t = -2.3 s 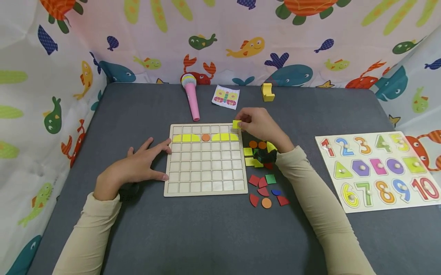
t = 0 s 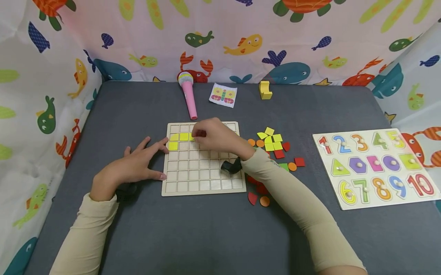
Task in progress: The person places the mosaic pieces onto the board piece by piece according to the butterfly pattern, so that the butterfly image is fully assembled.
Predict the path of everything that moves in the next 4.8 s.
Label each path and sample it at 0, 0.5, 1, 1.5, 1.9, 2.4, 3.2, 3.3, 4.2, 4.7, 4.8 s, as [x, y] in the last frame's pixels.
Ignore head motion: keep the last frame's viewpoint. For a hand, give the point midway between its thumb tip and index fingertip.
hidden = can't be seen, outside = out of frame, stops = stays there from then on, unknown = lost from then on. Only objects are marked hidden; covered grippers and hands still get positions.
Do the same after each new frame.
orange round tile: [251, 142] [251, 142] [251, 142] [246, 133] [230, 132] [203, 138] [184, 145] stops
right hand: [196, 139] [238, 135] [252, 142] [247, 131] [232, 130] [205, 137] [186, 144] [185, 144] [220, 132] [252, 127] [257, 128]

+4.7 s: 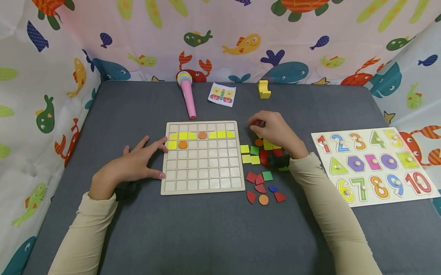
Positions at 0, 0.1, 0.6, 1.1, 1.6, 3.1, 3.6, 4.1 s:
yellow square tile: [269, 130] [269, 130] [269, 130] [269, 128] [241, 126] [192, 144] stops
right hand: [251, 126] [256, 127] [270, 130] [270, 126] [243, 124] [193, 143] [216, 135] [248, 130]

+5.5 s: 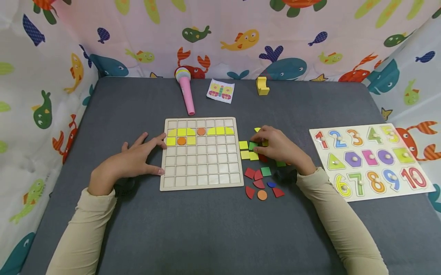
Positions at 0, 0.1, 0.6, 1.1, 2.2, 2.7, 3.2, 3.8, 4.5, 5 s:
green square tile: [253, 146] [253, 146] [254, 144] [242, 133] [201, 140] stops
right hand: [253, 147] [253, 147] [255, 142] [245, 131] [202, 137] [204, 138] [239, 124] [267, 132] [247, 142] [246, 139]

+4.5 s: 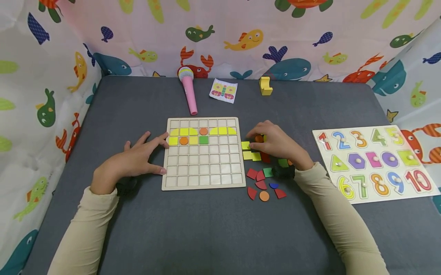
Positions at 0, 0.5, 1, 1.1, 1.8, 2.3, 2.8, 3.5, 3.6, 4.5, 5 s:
yellow square tile: [246, 145] [247, 139] [228, 132] [223, 131] [213, 140] stops
orange round tile: [259, 138] [259, 138] [259, 138] [259, 138] [259, 138] hidden hidden [258, 137] [254, 134] [224, 138] [223, 139]
right hand: [250, 143] [248, 139] [231, 129] [226, 130] [215, 138] [221, 137] [248, 132] [258, 137] [256, 133] [227, 136] [224, 139]

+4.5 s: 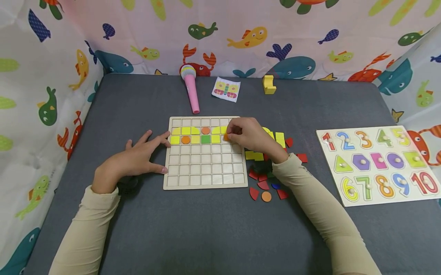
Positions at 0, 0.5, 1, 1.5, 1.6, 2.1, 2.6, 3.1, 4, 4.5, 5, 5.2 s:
yellow square tile: [280, 136] [280, 136] [280, 136] [280, 136] [280, 136] [281, 136] [274, 130] [245, 134] [235, 139] stops
right hand: [229, 136] [226, 138] [238, 136] [267, 131] [271, 131] [279, 136] [273, 128] [246, 132] [235, 138] [250, 136] [261, 132] [262, 132]

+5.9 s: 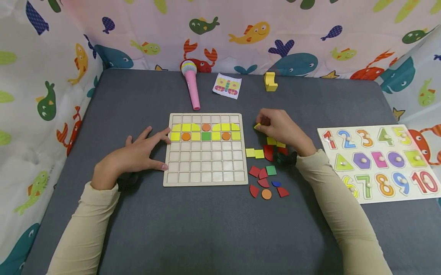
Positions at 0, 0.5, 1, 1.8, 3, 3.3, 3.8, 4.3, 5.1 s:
yellow quarter-circle tile: [258, 127] [228, 126] [207, 130] [178, 139] [174, 145] stops
yellow square tile: [250, 153] [250, 153] [250, 153] [250, 153] [250, 153] [250, 153] [250, 153] [250, 153] [251, 141]
right hand: [257, 127] [229, 126] [208, 130] [182, 139] [180, 144] [182, 144] [211, 138] [246, 137] [251, 143]

